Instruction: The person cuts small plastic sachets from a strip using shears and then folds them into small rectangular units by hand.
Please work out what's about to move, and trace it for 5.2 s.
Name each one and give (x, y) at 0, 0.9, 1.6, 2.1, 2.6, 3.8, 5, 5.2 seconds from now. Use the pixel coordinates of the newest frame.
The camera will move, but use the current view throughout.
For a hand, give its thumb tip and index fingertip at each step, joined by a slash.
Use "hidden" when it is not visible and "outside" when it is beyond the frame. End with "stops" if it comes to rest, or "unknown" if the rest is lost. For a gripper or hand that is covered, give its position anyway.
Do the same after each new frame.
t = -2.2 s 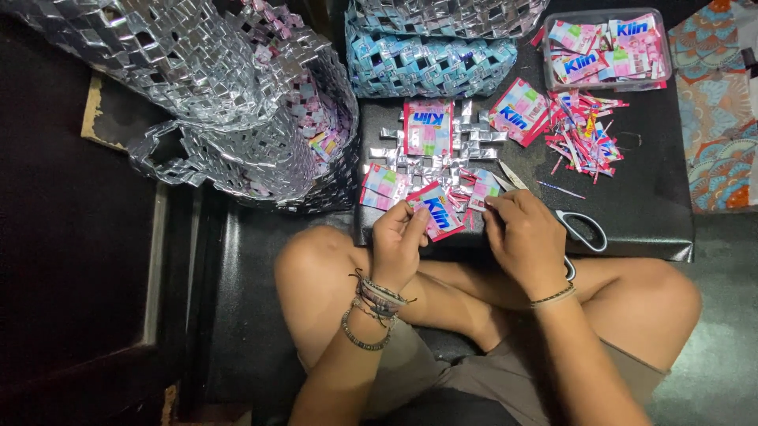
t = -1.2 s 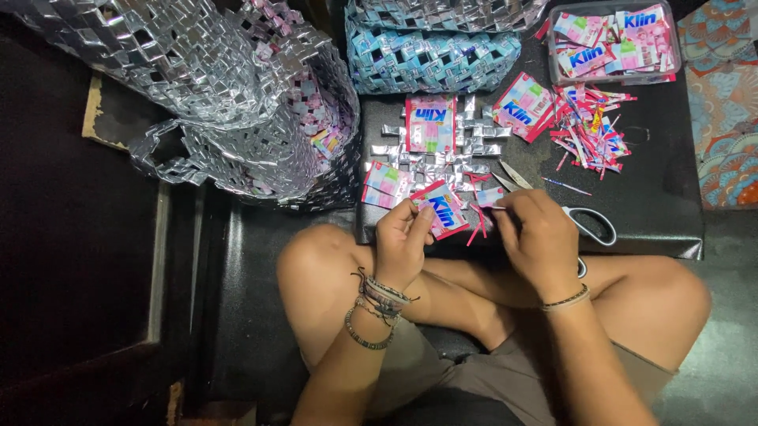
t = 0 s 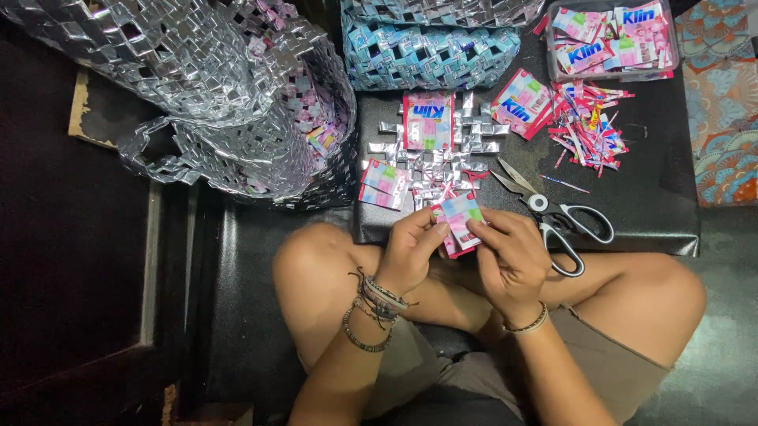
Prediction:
pink Klin sachet with red edges: (457, 233) (461, 228) (464, 236) (466, 236) (472, 243) (480, 241) (474, 235) (474, 234)
small trimmed pastel sachet piece: (462, 220) (463, 221) (466, 235) (469, 236) (472, 243) (480, 241) (474, 235) (474, 234)
left hand: (444, 221)/(450, 232) (454, 225)/(456, 242) (460, 230)/(458, 226) (461, 231)/(454, 241) (477, 266)/(474, 209) (472, 258)/(476, 208) (462, 251)/(469, 201) (463, 249)/(468, 199)
right hand: (479, 230)/(469, 222) (479, 232)/(482, 207) (463, 250)/(474, 203) (469, 241)/(470, 242) (482, 237)/(483, 257) (481, 268)/(491, 218) (473, 260)/(487, 212) (471, 257)/(486, 211)

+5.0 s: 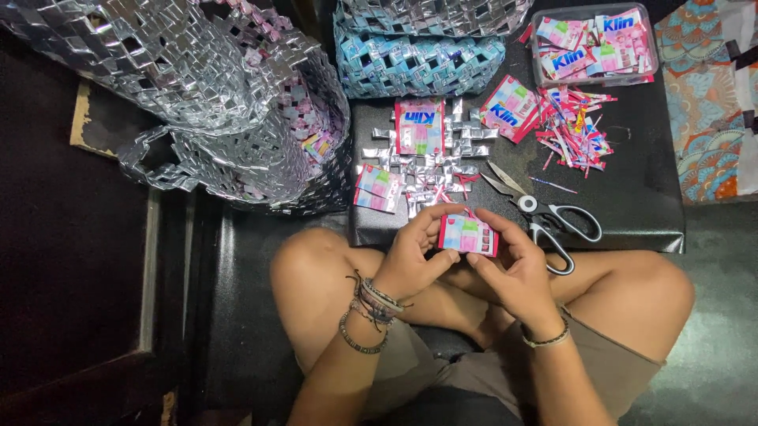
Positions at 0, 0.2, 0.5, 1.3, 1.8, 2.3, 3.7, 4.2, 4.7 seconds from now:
left hand: (457, 252)/(463, 202) (457, 250)/(461, 200) (459, 252)/(462, 204) (458, 254)/(463, 212) (459, 254)/(464, 210) (460, 251)/(466, 209) (459, 249)/(466, 212) (465, 251)/(467, 205) (457, 232)/(457, 226)
right hand: (467, 260)/(480, 213) (466, 258)/(479, 212) (466, 257)/(480, 212) (468, 259)/(483, 217) (464, 256)/(485, 215) (462, 259)/(483, 216) (471, 256)/(486, 216) (480, 245)/(492, 210) (475, 249)/(487, 217)

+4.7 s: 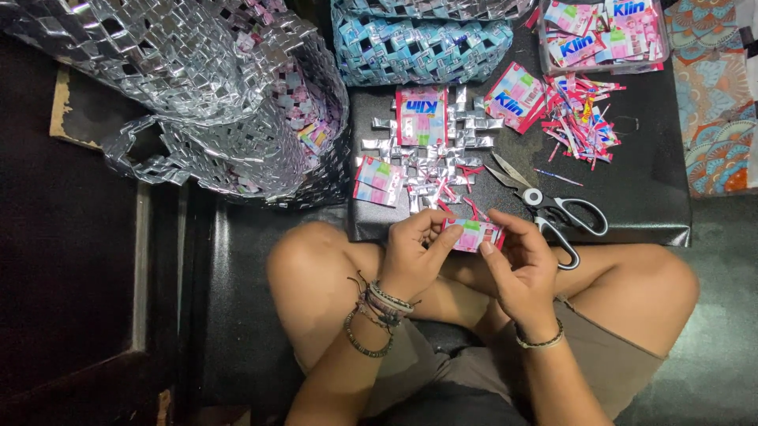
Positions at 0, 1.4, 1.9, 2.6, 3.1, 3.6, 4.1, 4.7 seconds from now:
pink Klin sachet with red edges: (473, 234) (463, 239) (470, 240) (473, 242) (476, 243) (471, 239) (451, 219) (431, 205)
small trimmed pastel sachet piece: (473, 235) (462, 237) (470, 240) (472, 243) (474, 246) (471, 241) (451, 221) (433, 207)
shears with black and white handles: (532, 196) (532, 196) (532, 196) (532, 196) (532, 196) (532, 196) (534, 197) (553, 209)
left hand: (459, 227)/(458, 221) (469, 237)/(461, 250) (468, 235)/(463, 246) (469, 241)/(467, 251) (472, 249)/(470, 255) (466, 238)/(465, 245) (439, 216)/(445, 220) (432, 214)/(434, 208)
right hand: (476, 245)/(489, 212) (478, 240)/(476, 227) (484, 236)/(483, 219) (483, 230)/(480, 233) (491, 236)/(495, 244) (523, 230)/(522, 224) (557, 239)/(567, 202) (562, 266)/(571, 219)

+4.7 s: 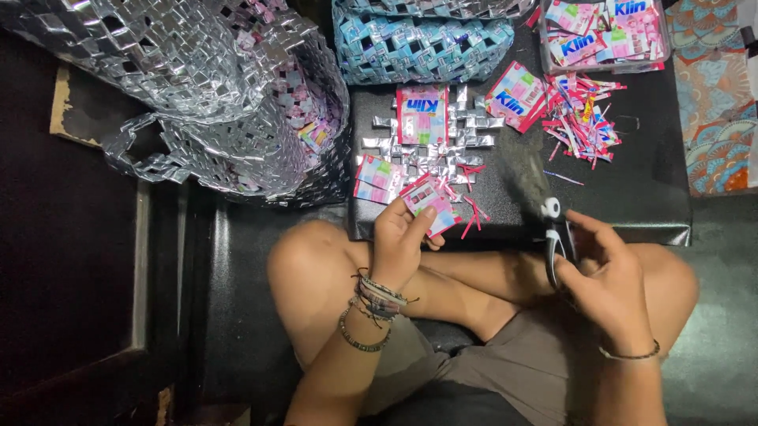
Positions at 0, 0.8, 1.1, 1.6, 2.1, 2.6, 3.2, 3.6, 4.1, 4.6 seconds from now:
pink Klin sachet with red edges: (429, 204) (414, 198) (411, 197) (421, 204) (421, 203) (431, 210) (432, 210) (433, 214) (425, 218) (425, 219)
small trimmed pastel sachet piece: (431, 206) (415, 201) (412, 200) (423, 206) (423, 206) (432, 213) (434, 214) (434, 217) (429, 224) (429, 225)
shears with black and white handles: (551, 208) (467, 251) (465, 251) (466, 246) (467, 246) (469, 246) (469, 244) (469, 247) (461, 250) (461, 250)
left hand: (430, 213)/(432, 207) (417, 206)/(420, 203) (413, 201)/(417, 208) (426, 206)/(429, 214) (425, 205)/(430, 211) (435, 212)/(438, 220) (439, 213)/(442, 221) (436, 214)/(438, 222) (422, 208)/(428, 228) (422, 207)/(433, 223)
right hand: (560, 265)/(569, 218) (475, 303)/(474, 259) (471, 297)/(473, 257) (470, 292)/(474, 252) (472, 290)/(473, 254) (474, 288)/(474, 253) (477, 285)/(475, 253) (476, 289)/(475, 256) (469, 292)/(470, 259) (469, 292)/(466, 261)

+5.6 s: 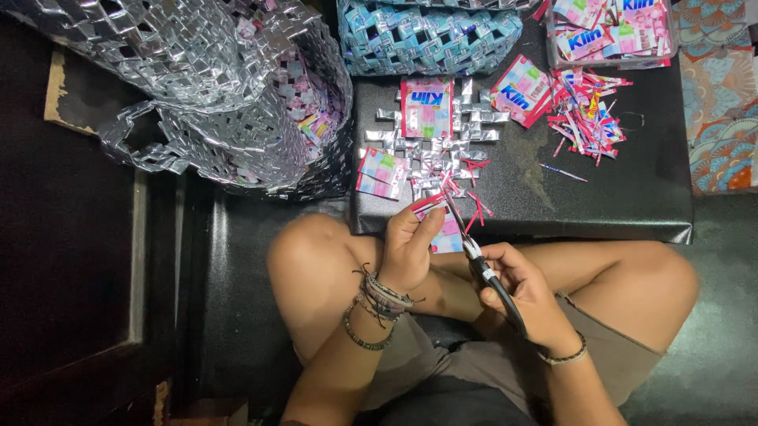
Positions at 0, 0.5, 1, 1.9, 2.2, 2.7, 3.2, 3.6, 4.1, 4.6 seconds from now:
pink Klin sachet with red edges: (439, 221) (443, 225) (443, 225) (425, 209) (431, 201) (454, 203) (459, 202) (454, 200) (433, 195) (446, 209)
small trimmed pastel sachet piece: (443, 228) (446, 234) (447, 233) (430, 215) (437, 207) (456, 206) (468, 204) (470, 212) (518, 181) (501, 174)
shears with black and white handles: (471, 247) (474, 247) (473, 246) (502, 211) (524, 189) stops
left hand: (437, 213)/(451, 222) (446, 215)/(453, 235) (445, 215)/(450, 237) (419, 190)/(433, 204) (415, 199)/(434, 197) (424, 200)/(444, 215) (437, 204)/(460, 221) (428, 198)/(452, 208) (406, 189)/(424, 204) (428, 198)/(437, 219)
right hand: (477, 290)/(470, 257) (482, 290)/(472, 257) (478, 289)/(472, 256) (494, 256)/(517, 216) (540, 235)/(556, 202) (488, 230)/(496, 222) (472, 215)/(485, 212) (483, 213)/(485, 215) (529, 184)/(540, 164) (441, 224)/(457, 217)

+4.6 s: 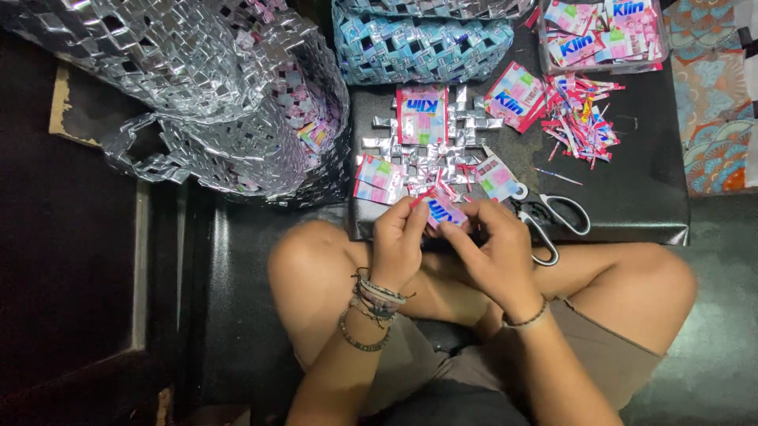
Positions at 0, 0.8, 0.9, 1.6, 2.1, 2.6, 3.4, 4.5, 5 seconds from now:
pink Klin sachet with red edges: (443, 213) (444, 225) (447, 228) (455, 217) (424, 208) (428, 209) (443, 228) (450, 234) (453, 236)
shears with black and white handles: (519, 192) (519, 192) (519, 192) (519, 192) (516, 192) (538, 188) (507, 254) stops
left hand: (425, 203)/(434, 224) (444, 208)/(425, 234) (451, 213)/(431, 236) (466, 229)/(463, 231) (430, 210)/(439, 205) (435, 210)/(440, 211) (457, 236)/(449, 240) (462, 243)/(461, 245) (465, 247)/(464, 242)
right hand: (438, 228)/(454, 221) (456, 232)/(460, 229) (451, 237)/(454, 244) (459, 235)/(455, 249) (530, 234)/(538, 200) (555, 237)/(570, 194) (533, 310)/(521, 261) (530, 303)/(523, 258) (528, 302)/(521, 259)

